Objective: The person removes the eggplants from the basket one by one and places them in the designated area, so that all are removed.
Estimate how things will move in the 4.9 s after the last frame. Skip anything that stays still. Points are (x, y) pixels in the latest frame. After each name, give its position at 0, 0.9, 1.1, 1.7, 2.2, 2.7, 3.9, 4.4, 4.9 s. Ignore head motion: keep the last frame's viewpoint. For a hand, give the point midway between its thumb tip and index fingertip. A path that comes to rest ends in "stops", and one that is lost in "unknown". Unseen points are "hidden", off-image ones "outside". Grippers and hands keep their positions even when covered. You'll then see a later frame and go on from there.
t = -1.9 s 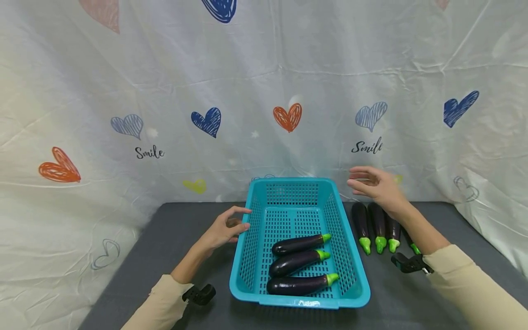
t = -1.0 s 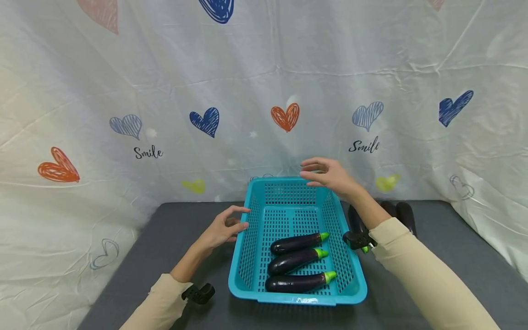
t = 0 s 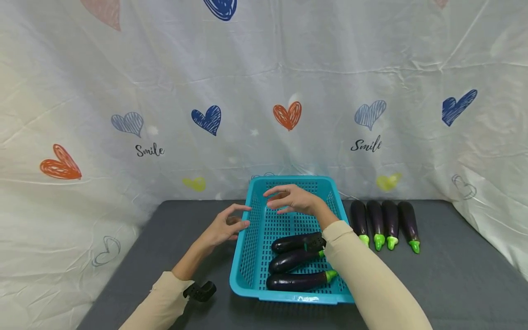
purple eggplant with green stem: (299, 242) (299, 242) (299, 242) (299, 242) (299, 242) (299, 243) (295, 241) (289, 229) (290, 217)
right hand: (265, 201) (266, 225) (267, 228) (267, 236) (270, 243) (273, 246) (268, 235) (262, 214) (270, 195)

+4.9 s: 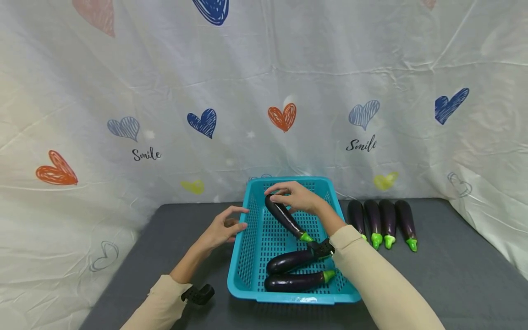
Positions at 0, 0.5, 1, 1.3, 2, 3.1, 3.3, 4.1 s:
purple eggplant with green stem: (286, 218) (290, 208) (296, 205) (300, 202) (318, 192) (358, 192) (368, 194) (417, 214)
right hand: (266, 197) (276, 184) (285, 189) (293, 186) (312, 175) (355, 175) (365, 176) (415, 196)

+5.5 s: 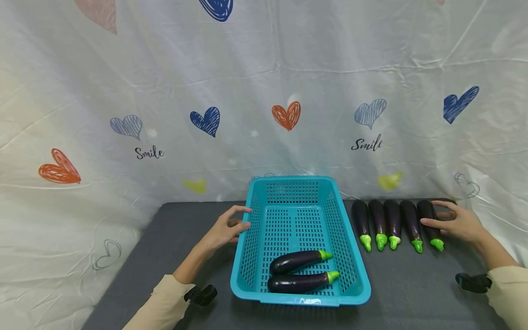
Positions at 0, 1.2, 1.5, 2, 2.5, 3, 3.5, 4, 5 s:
right hand: (427, 211) (438, 200) (428, 194) (396, 196) (378, 204) (367, 211) (352, 219) (336, 222) (299, 241)

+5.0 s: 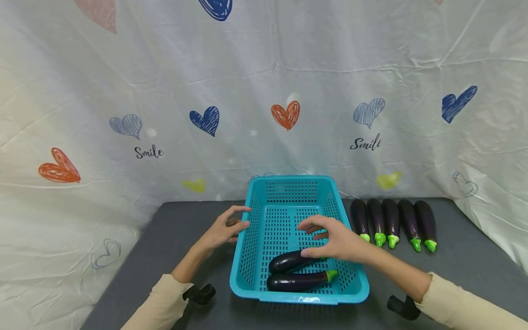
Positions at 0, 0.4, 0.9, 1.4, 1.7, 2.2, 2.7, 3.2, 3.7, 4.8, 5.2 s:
purple eggplant with green stem: (297, 259) (297, 259) (297, 259) (297, 259) (296, 257) (292, 254) (297, 248) (298, 243) (303, 236) (326, 210) (339, 209)
right hand: (298, 240) (288, 248) (279, 256) (280, 258) (278, 261) (275, 260) (281, 252) (284, 243) (292, 227) (323, 186) (337, 180)

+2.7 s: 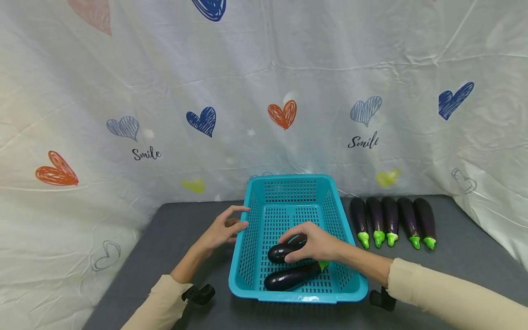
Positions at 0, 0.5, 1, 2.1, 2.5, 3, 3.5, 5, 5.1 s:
purple eggplant with green stem: (295, 247) (296, 243) (301, 235) (324, 209) (336, 208) (348, 206) (366, 203) (421, 218) (425, 220)
right hand: (279, 252) (282, 243) (290, 226) (320, 185) (334, 179) (352, 177) (366, 181) (420, 201) (424, 202)

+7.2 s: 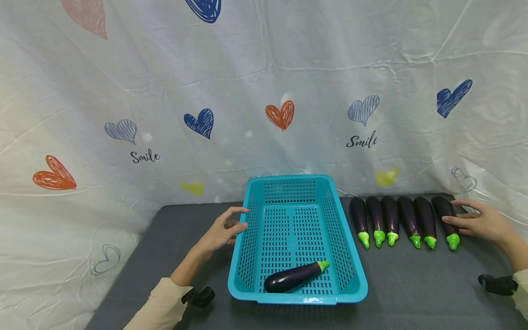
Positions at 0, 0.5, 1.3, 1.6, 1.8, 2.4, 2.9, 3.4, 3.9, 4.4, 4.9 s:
purple eggplant with green stem: (446, 221) (441, 221) (435, 221) stops
right hand: (448, 211) (445, 211) (448, 202) (438, 189) (427, 188) (396, 189) (368, 193) (346, 203) (332, 213) (317, 222) (301, 234)

